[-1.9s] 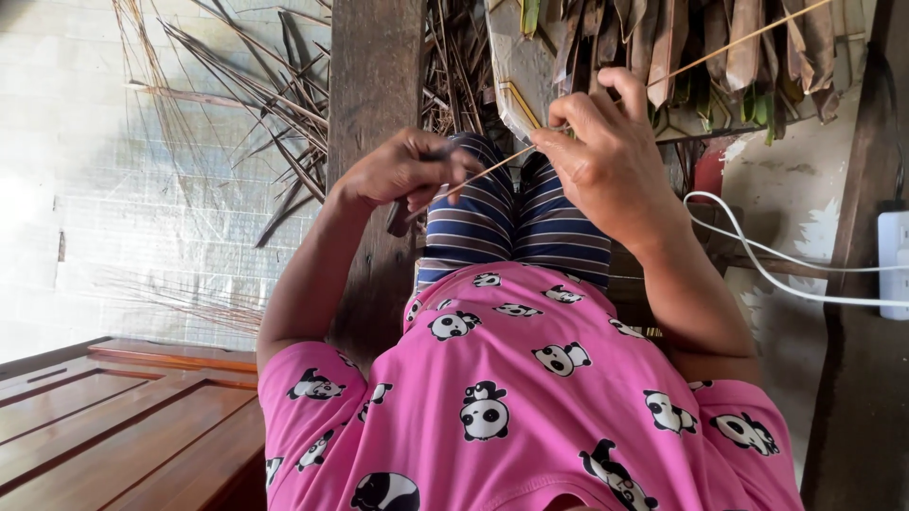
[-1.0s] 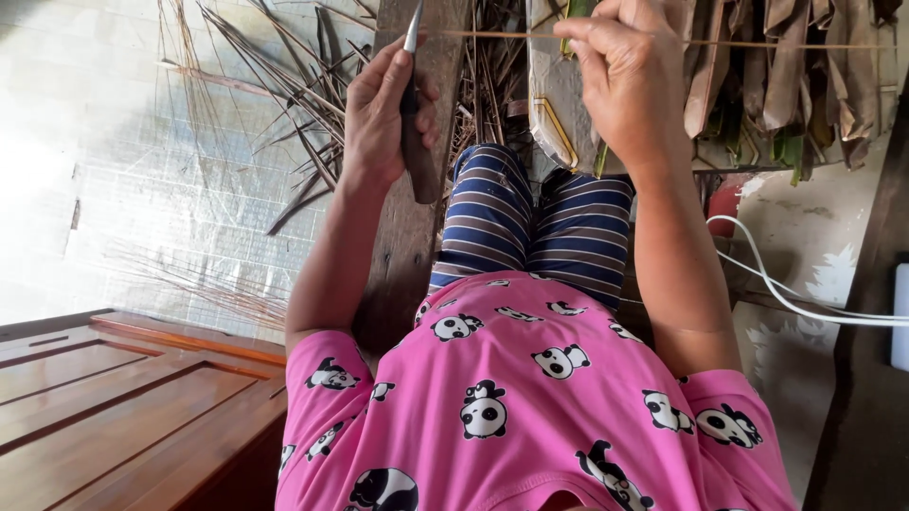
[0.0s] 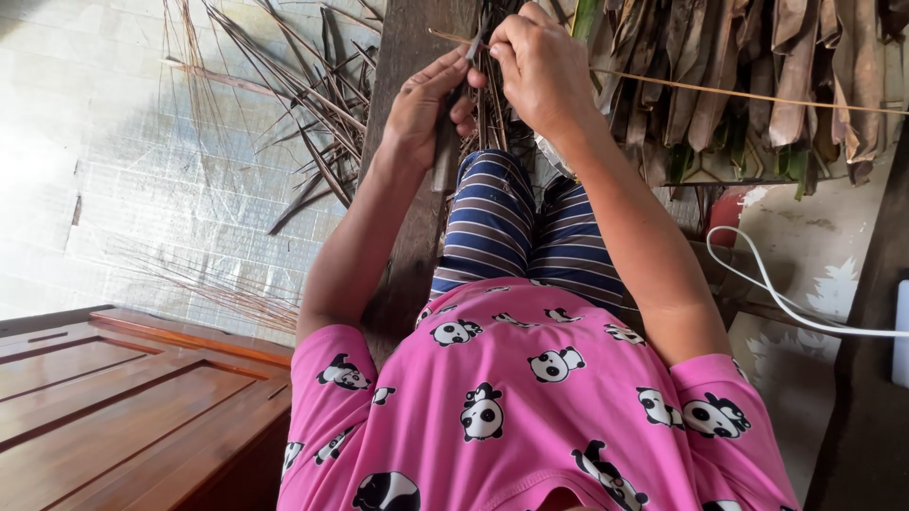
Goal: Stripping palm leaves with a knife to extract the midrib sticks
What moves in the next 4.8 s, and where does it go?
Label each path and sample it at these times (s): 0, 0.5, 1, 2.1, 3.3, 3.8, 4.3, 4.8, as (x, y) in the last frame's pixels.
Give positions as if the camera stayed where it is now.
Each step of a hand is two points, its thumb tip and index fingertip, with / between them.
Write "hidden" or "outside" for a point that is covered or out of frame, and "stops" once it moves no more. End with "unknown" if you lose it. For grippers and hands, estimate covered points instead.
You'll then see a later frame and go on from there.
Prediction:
small knife with dark handle: (460, 94) (420, 95) (365, 95) (419, 98) (400, 110) (429, 104) (354, 100) (428, 107)
thin palm midrib stick: (673, 84) (678, 102) (686, 98) (678, 119) (684, 129) (676, 133) (684, 133) (674, 137)
left hand: (455, 60)/(470, 43) (421, 45)/(430, 24) (365, 47)/(369, 23) (422, 53)/(426, 46) (396, 51)/(413, 34) (434, 61)/(447, 57) (350, 41)/(356, 36) (432, 63)/(445, 46)
right hand: (502, 41)/(505, 52) (506, 48)/(509, 58) (522, 49)/(522, 62) (496, 62)/(503, 70) (523, 61)/(528, 73) (509, 69)/(513, 81) (527, 64)/(531, 78) (512, 70)/(517, 83)

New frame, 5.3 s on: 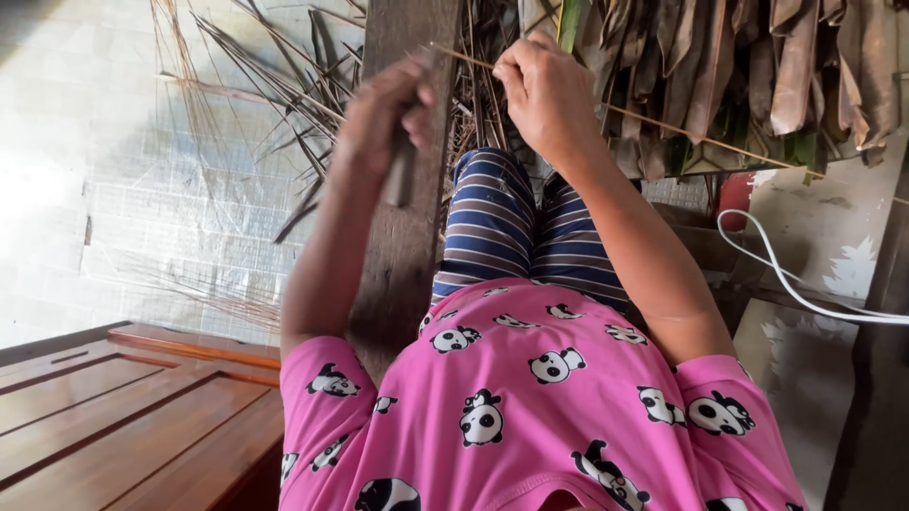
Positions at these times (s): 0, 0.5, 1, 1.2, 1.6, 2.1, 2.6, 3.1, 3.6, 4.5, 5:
small knife with dark handle: (406, 125) (416, 104) (453, 129) (419, 118) (447, 136) (406, 127) (380, 113) (428, 133) (440, 141) (417, 138) (408, 132)
thin palm midrib stick: (662, 125) (668, 127) (658, 128) (656, 130) (647, 133) (652, 140) (659, 149) (656, 147) (647, 128) (661, 144) (665, 143)
left hand: (405, 69)/(420, 56) (407, 56)/(422, 49) (452, 85)/(468, 72) (408, 61)/(423, 62) (445, 93)/(461, 78) (398, 78)/(408, 79) (370, 59)/(385, 49) (424, 81)/(435, 85) (440, 97)/(457, 85) (418, 84)/(436, 71) (401, 76)/(419, 76)
right hand: (504, 65)/(508, 79) (497, 70)/(502, 85) (497, 68)/(503, 84) (497, 75)/(502, 92) (489, 74)/(495, 86) (497, 79)/(500, 93) (495, 82)/(493, 97) (488, 82)/(486, 98) (484, 87)/(489, 93) (493, 87)/(497, 95) (498, 90)/(502, 97)

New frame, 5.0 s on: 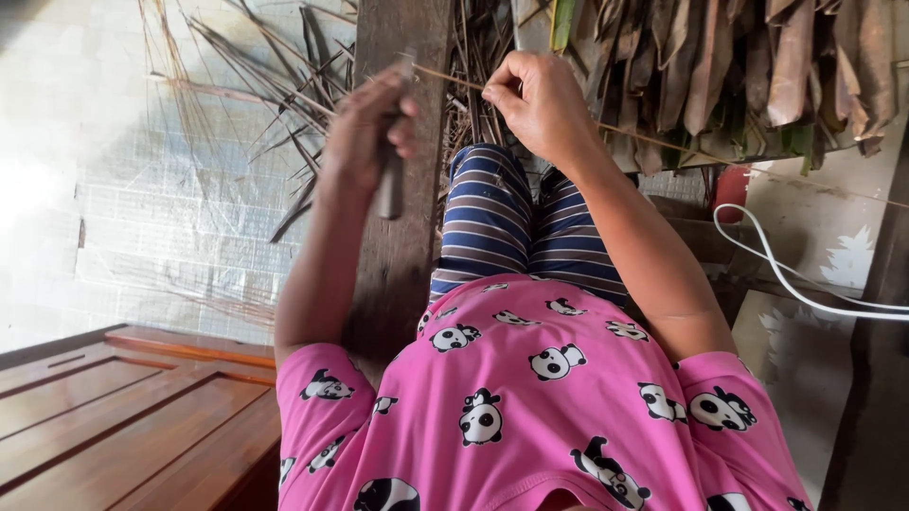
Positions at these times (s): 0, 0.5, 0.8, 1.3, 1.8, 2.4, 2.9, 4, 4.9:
small knife with dark handle: (396, 136) (332, 111) (330, 96) (334, 98) (397, 134) (377, 124) (397, 144) (143, 290) (262, 362)
thin palm midrib stick: (653, 141) (657, 130) (660, 128) (661, 129) (670, 129) (667, 121) (686, 109) (114, 187) (173, 323)
left hand: (387, 80)/(405, 80) (318, 61)/(328, 49) (343, 72)/(344, 98) (352, 93)/(345, 92) (435, 139)/(424, 107) (410, 112)/(404, 114) (431, 145)/(423, 136) (123, 264)/(133, 271) (255, 346)/(254, 344)
right hand: (485, 91)/(489, 98) (495, 91)/(502, 103) (485, 107)/(490, 114) (482, 109)/(485, 115) (474, 115)/(475, 118) (472, 121)/(477, 126) (467, 130)/(472, 134) (500, 81)/(501, 89) (378, 296)/(345, 270)

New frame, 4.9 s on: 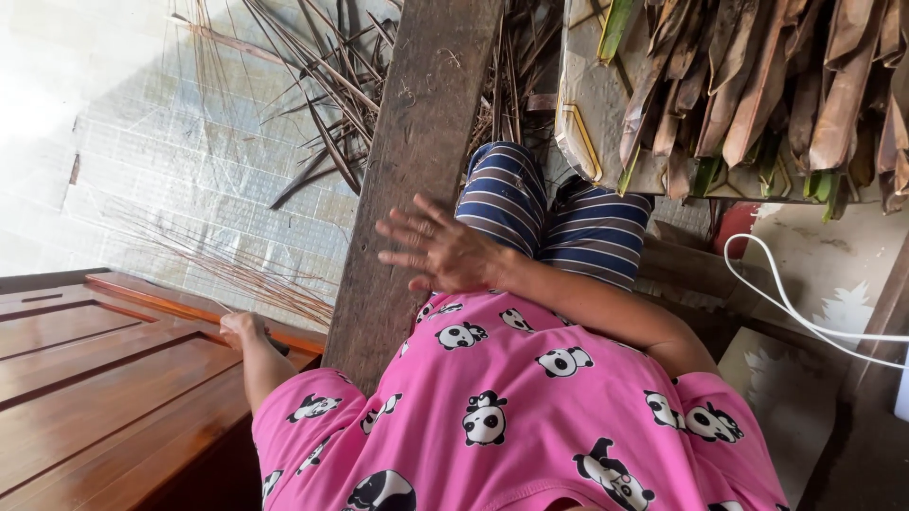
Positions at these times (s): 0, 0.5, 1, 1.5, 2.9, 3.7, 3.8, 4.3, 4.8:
small knife with dark handle: (261, 336) (266, 349) (283, 348) (296, 324) (365, 39) (347, 41) (356, 33) (350, 46) (353, 45)
left hand: (256, 319)/(256, 317) (271, 323)/(276, 325) (291, 317)/(297, 324) (299, 303)/(304, 315) (369, 29)/(366, 31) (356, 53)/(347, 28) (361, 48)/(355, 24) (356, 48)/(354, 56) (358, 52)/(359, 47)
right hand: (405, 286)/(377, 256) (385, 340)/(344, 297) (370, 326)/(338, 269) (350, 227)/(341, 168) (476, 28)/outside (440, 20)/outside (442, 21)/outside (409, 60)/outside (460, 71)/(471, 34)

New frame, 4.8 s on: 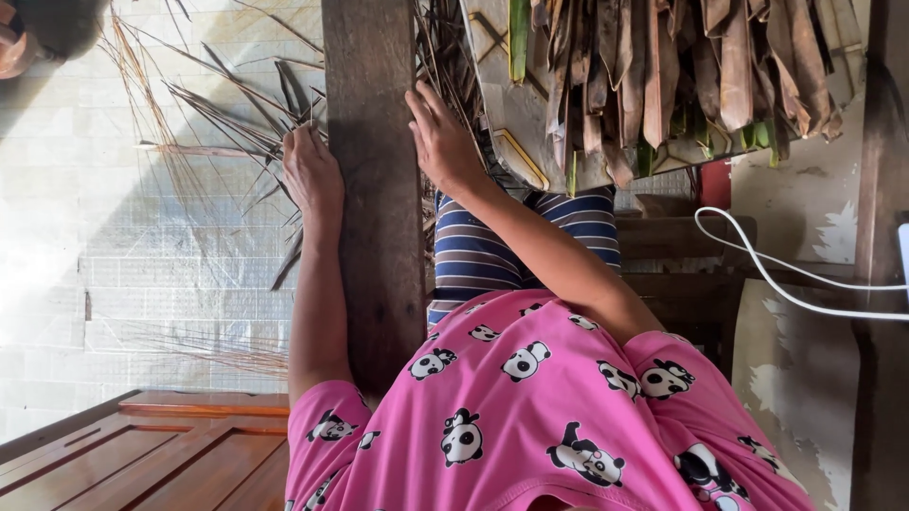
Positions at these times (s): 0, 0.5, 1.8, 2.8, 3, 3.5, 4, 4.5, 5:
small knife with dark handle: (308, 128) (316, 134) (315, 131) (313, 131) (312, 133) (317, 136) (319, 127) (471, 0) hidden
left hand: (314, 133)/(314, 128) (321, 133)/(317, 133) (320, 135)/(318, 142) (319, 135)/(318, 142) (319, 134)/(317, 140) (323, 133)/(320, 135) (323, 130)/(318, 126) outside/(477, 1) outside
right hand: (412, 123)/(412, 88) (432, 143)/(423, 140) (658, 135)/(674, 109) (649, 159)/(685, 112) (657, 155)/(678, 113) (557, 178)/(558, 173) (486, 246)/(489, 253) (508, 241)/(512, 207) (514, 260)/(509, 236)

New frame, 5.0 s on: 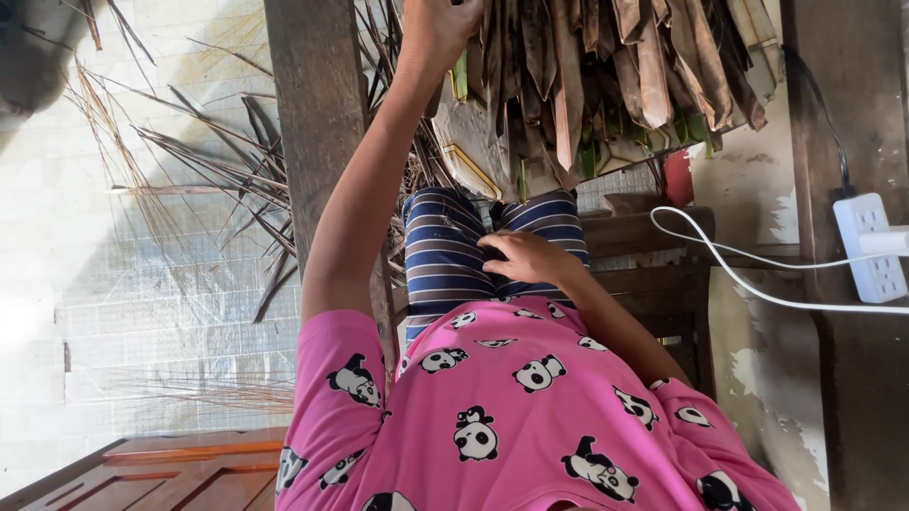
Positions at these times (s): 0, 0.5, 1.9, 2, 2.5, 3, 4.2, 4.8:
small knife with dark handle: hidden hidden (368, 179) (360, 214) (352, 220) (347, 227) (369, 228) (371, 234)
long dried brown palm leaf: hidden hidden (501, 51) (386, 74) (216, 146) (255, 152) (322, 105) (321, 103)
left hand: outside (506, 1)/outside (369, 149)/(397, 127) (354, 176)/(381, 145) (339, 186)/(352, 193) (333, 188)/(344, 202) (364, 199)/(376, 184) (369, 204)/(382, 185)
right hand: (488, 267)/(482, 244) (688, 136)/(757, 109) (586, 143)/(597, 97) (510, 157)/(511, 120) (415, 222)/(413, 222) (409, 230)/(426, 254) (389, 169)/(403, 199) (397, 161)/(409, 179)

